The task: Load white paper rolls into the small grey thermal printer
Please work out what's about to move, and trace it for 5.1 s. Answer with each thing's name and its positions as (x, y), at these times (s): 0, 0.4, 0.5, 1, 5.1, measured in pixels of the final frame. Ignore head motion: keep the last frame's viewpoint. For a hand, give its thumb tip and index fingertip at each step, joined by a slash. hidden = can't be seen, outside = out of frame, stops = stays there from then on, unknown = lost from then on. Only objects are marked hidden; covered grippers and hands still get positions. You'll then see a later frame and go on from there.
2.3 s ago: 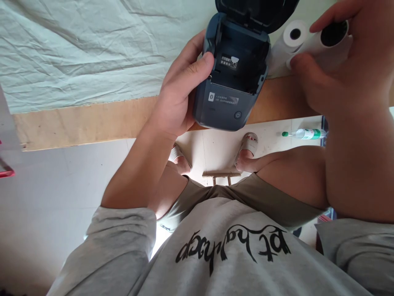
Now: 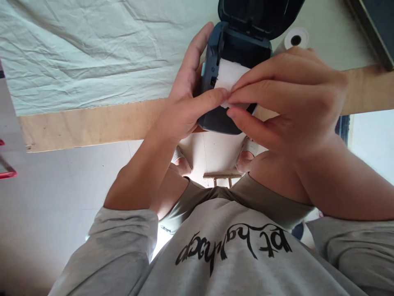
white paper roll with wide black core: (233, 80) (239, 90) (239, 90) (233, 109) (339, 25)
left hand: (227, 89)/(231, 28) (230, 102)/(229, 28) (231, 104)/(233, 28) (223, 60)/(235, 57) (213, 61)/(239, 64)

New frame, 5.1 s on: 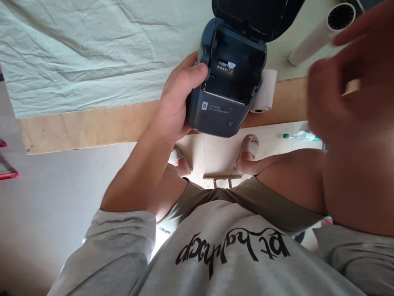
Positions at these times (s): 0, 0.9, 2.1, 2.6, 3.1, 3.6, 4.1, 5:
white paper roll with narrow core: (265, 90) (293, 72) (278, 93) (279, 97) (284, 90) (284, 91) (275, 90) (249, 60)
left hand: (205, 63)/(232, 65) (205, 63)/(235, 70) (205, 62)/(237, 64) (204, 61)/(235, 65) (204, 61)/(236, 63) (204, 63)/(236, 66) (206, 61)/(241, 64) (206, 60)/(225, 62)
right hand: (326, 63)/(325, 41) (298, 91)/(290, 49) (257, 109)/(278, 81) (257, 121)/(266, 87) (267, 107)/(276, 84) (284, 106)/(269, 86) (275, 102)/(277, 91) (260, 87)/(260, 59)

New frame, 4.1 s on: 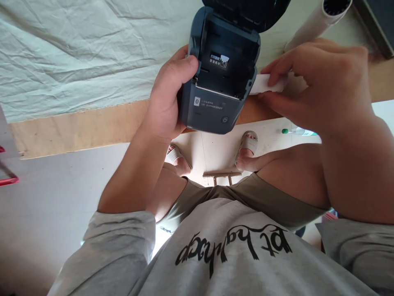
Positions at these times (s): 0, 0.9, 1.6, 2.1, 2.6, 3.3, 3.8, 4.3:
small grey thermal printer: (220, 70) (218, 72) (213, 74) (219, 72) (221, 71) stops
white paper roll with narrow core: (270, 83) (238, 55) (219, 83) (222, 87) (217, 112) (219, 108) (215, 107) (225, 70)
left hand: (195, 55)/(232, 57) (195, 53)/(215, 55) (194, 64)/(206, 36) (211, 89)/(212, 18) (196, 51)/(214, 35) (182, 57)/(209, 66) (189, 64)/(203, 70) (195, 56)/(227, 51)
right hand: (271, 97)/(273, 85) (253, 80)/(253, 51) (234, 114)/(231, 98) unknown

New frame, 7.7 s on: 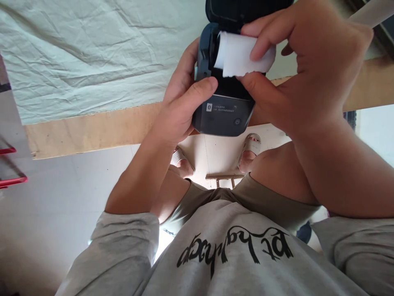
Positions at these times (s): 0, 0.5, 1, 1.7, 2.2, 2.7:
small grey thermal printer: (228, 81) (226, 79) (233, 78) (229, 82) (227, 72) (228, 69)
white paper roll with wide black core: (245, 55) (227, 87) (231, 111) (222, 116) (223, 103) (223, 98)
left hand: (216, 78)/(228, 44) (222, 95)/(223, 45) (226, 96)/(223, 38) (219, 77)/(234, 46) (189, 49)/(222, 51) (187, 40)/(232, 49)
right hand: (254, 78)/(253, 58) (244, 120)/(245, 91) (323, 21)/outside (241, 103)/(251, 37) (255, 87)/(258, 19) (252, 95)/(280, 8)

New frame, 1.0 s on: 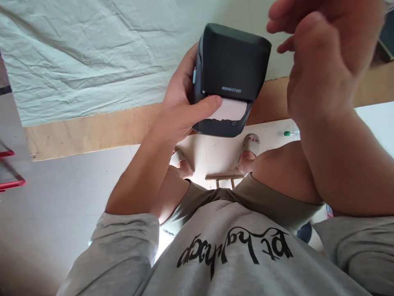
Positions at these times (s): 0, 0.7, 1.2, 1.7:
small grey thermal printer: (230, 79) (227, 82) (224, 73) (225, 70)
white paper roll with wide black core: (229, 110) (220, 115) (221, 103) (221, 98)
left hand: (224, 96)/(220, 41) (217, 78)/(231, 49) (188, 51)/(219, 54) (186, 43)/(229, 51)
right hand: (312, 25)/outside (239, 103)/(246, 40) (251, 87)/(253, 24) (249, 94)/(273, 13)

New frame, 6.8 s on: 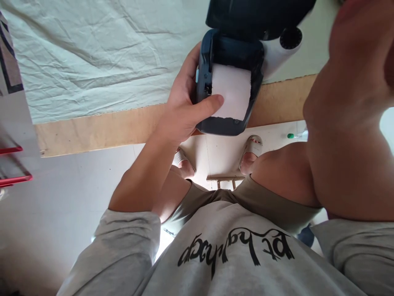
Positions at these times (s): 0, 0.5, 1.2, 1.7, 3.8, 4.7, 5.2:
white paper roll with wide black core: (280, 51) (280, 51) (280, 51) (280, 51) (280, 51) (280, 51) (281, 67)
white paper roll with narrow core: (231, 89) (226, 112) (225, 109) (223, 105) hidden (335, 30) (335, 30)
left hand: (222, 95)/(223, 45) (222, 71)/(224, 66) (215, 68)/(225, 58) (189, 55)/(226, 47) (206, 58)/(232, 66) stops

